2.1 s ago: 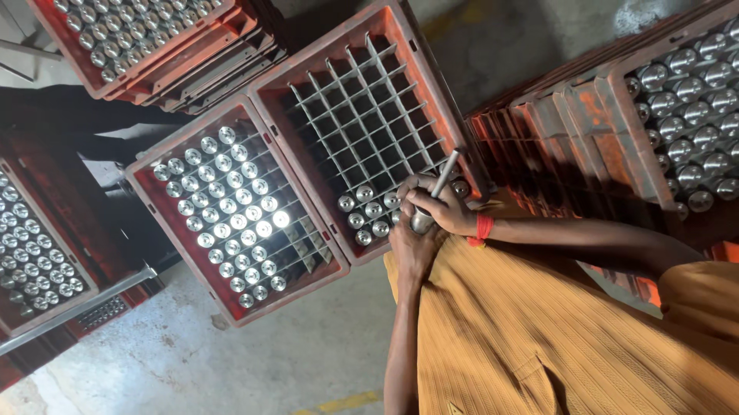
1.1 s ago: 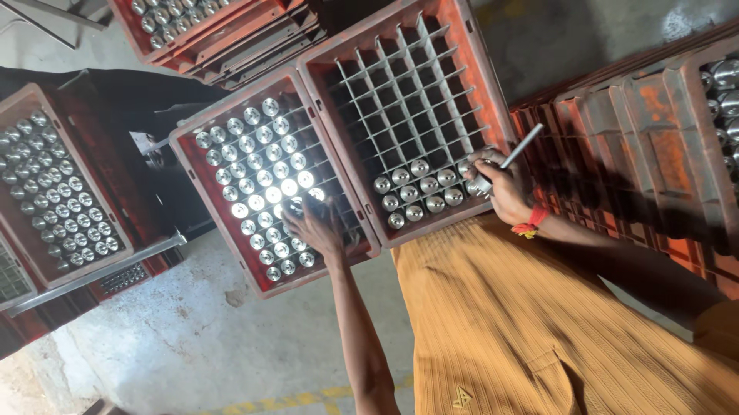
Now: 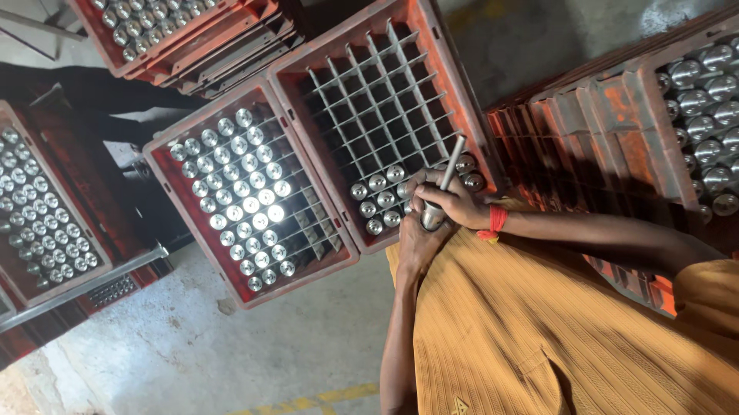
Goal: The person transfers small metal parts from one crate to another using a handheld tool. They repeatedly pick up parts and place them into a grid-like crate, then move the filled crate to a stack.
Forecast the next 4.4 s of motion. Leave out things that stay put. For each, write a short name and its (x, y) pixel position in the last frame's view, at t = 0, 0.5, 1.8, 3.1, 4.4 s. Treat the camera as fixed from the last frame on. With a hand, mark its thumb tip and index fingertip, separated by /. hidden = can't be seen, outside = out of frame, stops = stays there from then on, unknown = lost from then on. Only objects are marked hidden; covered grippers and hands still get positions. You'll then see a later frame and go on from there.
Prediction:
metal gauge tool with rod handle: (447, 176) (509, 132) (437, 169) (498, 164) (469, 179)
shiny metal cylinder: (432, 217) (416, 169) stops
shiny metal cylinder: hidden hidden (404, 220) (435, 155) (435, 155)
shiny metal cylinder: hidden hidden hidden (284, 208) (453, 217)
left hand: (456, 220)/(442, 210) (416, 195)/(416, 167) (417, 221)/(407, 211) (305, 205)/(278, 194) (471, 224)/(456, 208)
right hand: (418, 190)/(410, 193) (479, 134)/(474, 130) (409, 180)/(402, 179) (470, 167)/(466, 163) (443, 186)/(435, 190)

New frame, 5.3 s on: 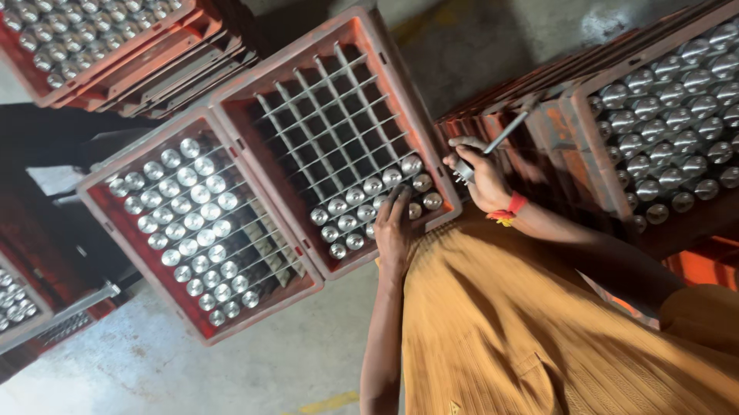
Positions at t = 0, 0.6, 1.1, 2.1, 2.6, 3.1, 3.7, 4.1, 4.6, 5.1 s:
metal gauge tool with rod handle: (487, 150) (441, 179) (404, 195) (447, 150) (450, 178) (444, 190) (395, 191) (420, 169) (455, 161) (439, 183)
shiny metal cylinder: hidden (219, 230) (320, 244) (344, 219) (304, 208) stops
shiny metal cylinder: hidden hidden hidden hidden hidden (211, 227) (377, 237) (393, 225) (296, 189) (298, 182)
left hand: (417, 217)/(403, 189) (245, 219)/(225, 217) (346, 230)/(339, 228) (364, 218)/(335, 206) (276, 225)/(260, 204) (238, 216)/(211, 212) (401, 238)/(382, 223) (412, 225)/(389, 208) (306, 203)/(298, 176) (229, 195)/(205, 195)
right hand: (461, 149)/(458, 144) (418, 183)/(414, 177) (377, 202)/(371, 199) (416, 154)/(412, 150) (424, 177)/(421, 173) (418, 191)/(414, 186) (368, 200)/(361, 200) (397, 173)/(391, 173) (427, 162)/(423, 157) (413, 182)/(410, 177)

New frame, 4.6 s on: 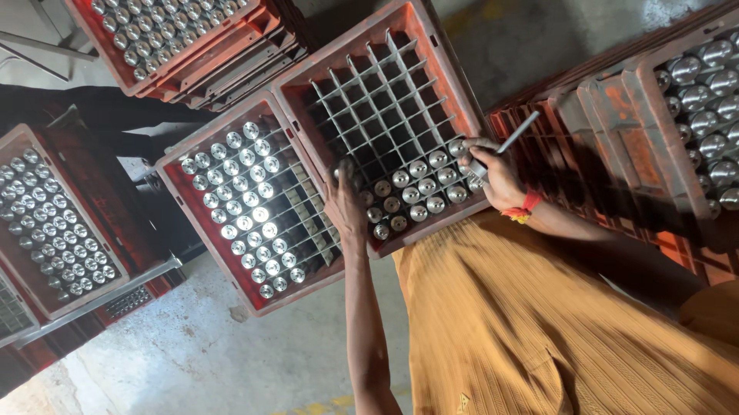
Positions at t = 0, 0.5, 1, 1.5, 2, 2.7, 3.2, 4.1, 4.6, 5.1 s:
metal gauge tool with rod handle: (502, 148) (484, 171) (460, 180) (453, 186) (517, 124) (504, 179) (453, 183) (513, 123) (516, 165) (483, 186)
shiny metal cylinder: hidden (263, 193) (315, 218) (434, 221) (344, 161) (336, 148) stops
shiny metal cylinder: hidden hidden hidden hidden hidden (265, 165) (349, 211) (332, 142) (326, 130) (326, 130)
shiny metal cylinder: hidden hidden hidden hidden hidden hidden hidden hidden (258, 176) (236, 227)
left hand: (353, 187)/(346, 161) (282, 179)/(261, 178) (346, 210)/(341, 210) (458, 221)/(437, 212) (358, 170)/(332, 151) (292, 152)/(266, 150) (377, 202)/(368, 206) (344, 149)/(323, 126) (272, 161)/(254, 152) (249, 211)/(234, 204)
right hand: (473, 149)/(469, 145) (457, 170)/(455, 164) (433, 188)/(427, 183) (423, 196)/(414, 198) (485, 125)/(479, 120) (477, 177)/(475, 172) (428, 188)/(422, 184) (478, 122)/(472, 117) (484, 164)/(478, 160) (454, 190)/(448, 185)

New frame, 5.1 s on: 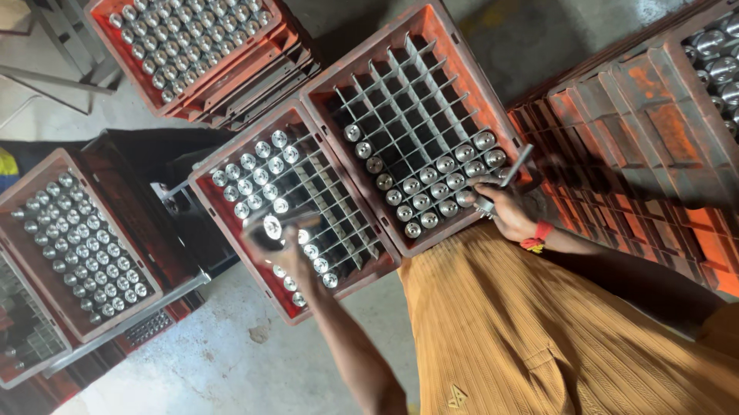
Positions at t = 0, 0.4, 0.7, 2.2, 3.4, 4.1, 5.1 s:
metal gauge tool with rod handle: (507, 181) (466, 169) (482, 184) (540, 205) (537, 121) (541, 166) (467, 179)
shiny metal cylinder: (269, 234) (438, 219) (468, 221) (340, 117) stops
shiny metal cylinder: hidden hidden hidden (281, 199) (416, 176) (327, 99) (327, 99)
shiny metal cylinder: hidden hidden hidden hidden hidden (275, 169) (449, 220)
left hand: (281, 218)/(264, 213) (453, 219)/(442, 210) (488, 228)/(473, 217) (302, 187)/(273, 183) (428, 182)/(405, 171) (289, 157)/(264, 152) (467, 229)/(451, 217)
right hand: (477, 187)/(471, 183) (437, 182)/(428, 182) (453, 197)/(445, 200) (508, 203)/(501, 197) (503, 123)/(496, 119) (509, 164)/(501, 160) (440, 188)/(432, 186)

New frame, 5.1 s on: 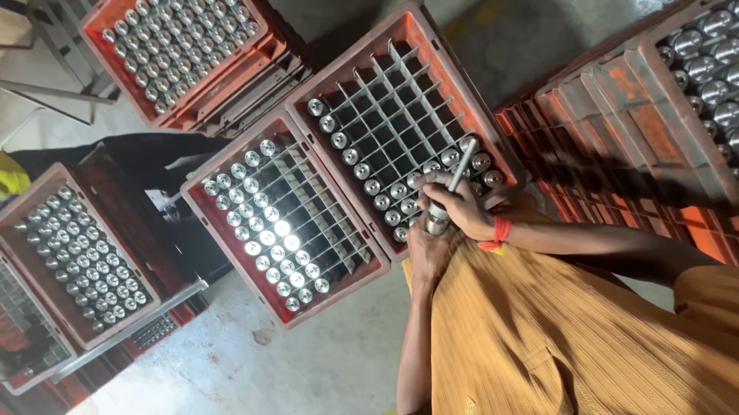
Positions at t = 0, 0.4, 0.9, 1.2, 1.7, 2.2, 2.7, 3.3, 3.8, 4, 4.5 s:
metal gauge tool with rod handle: (455, 181) (490, 146) (532, 171) (518, 182) (480, 146) (504, 135) (522, 143) (512, 170) (463, 168) (466, 156) (464, 156)
shiny metal cylinder: (435, 224) (422, 203) (385, 177) stops
shiny metal cylinder: hidden hidden hidden (261, 151) (293, 191) (317, 188) (317, 188) (322, 200) (404, 228) (386, 240) (434, 210)
left hand: (457, 230)/(441, 219) (436, 213)/(415, 194) (313, 170)/(303, 165) (280, 135)/(249, 123) (298, 172)/(288, 170) (362, 241)/(355, 239) (340, 209)/(325, 214) (348, 209)/(336, 204) (433, 224)/(423, 226) (424, 236)/(404, 231) (452, 216)/(439, 207)
right hand: (429, 191)/(420, 189) (463, 148)/(456, 145) (501, 164)/(495, 158) (488, 176)/(484, 167) (450, 148)/(444, 144) (475, 144)/(468, 142) (493, 149)/(485, 149) (486, 177)/(479, 175) (436, 180)/(429, 178) (436, 171)/(427, 169) (432, 168)/(424, 165)

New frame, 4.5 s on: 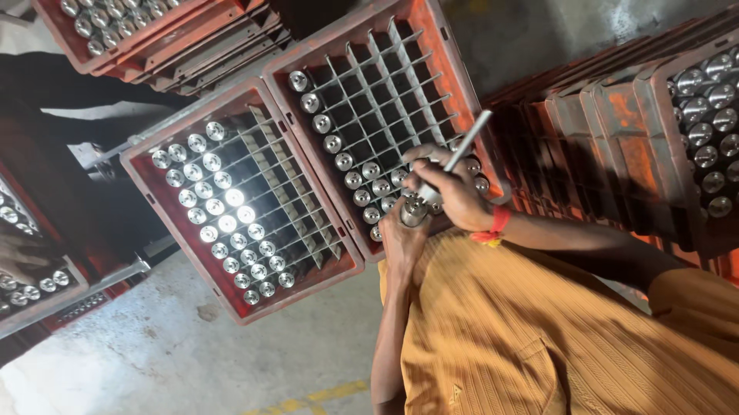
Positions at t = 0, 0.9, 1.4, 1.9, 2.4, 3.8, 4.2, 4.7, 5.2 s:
metal gauge tool with rod handle: (454, 159) (495, 150) (490, 159) (449, 155) (432, 159) (483, 152) (472, 165) (442, 165) (426, 165)
shiny metal cylinder: (415, 211) (354, 170) (360, 153) stops
shiny metal cylinder: hidden hidden (213, 131) (313, 178) (396, 205) (349, 135) stops
shiny metal cylinder: (286, 279) (286, 279) (286, 279) (286, 279) (286, 279) (282, 282) (263, 314) (361, 216) (411, 208)
left hand: (430, 217)/(418, 206) (345, 174)/(343, 154) (226, 113)/(192, 109) (343, 170)/(333, 174) (412, 205)/(399, 196) (302, 275)/(272, 275) (279, 296)/(259, 297) (377, 207)/(366, 205) (427, 216)/(412, 204)
right hand: (419, 167)/(410, 162) (466, 146)/(464, 139) (464, 158)/(460, 152) (422, 162)/(415, 156) (400, 162)/(392, 159) (453, 155)/(450, 150) (445, 172)/(440, 166) (410, 171)/(403, 167) (397, 181)/(389, 178)

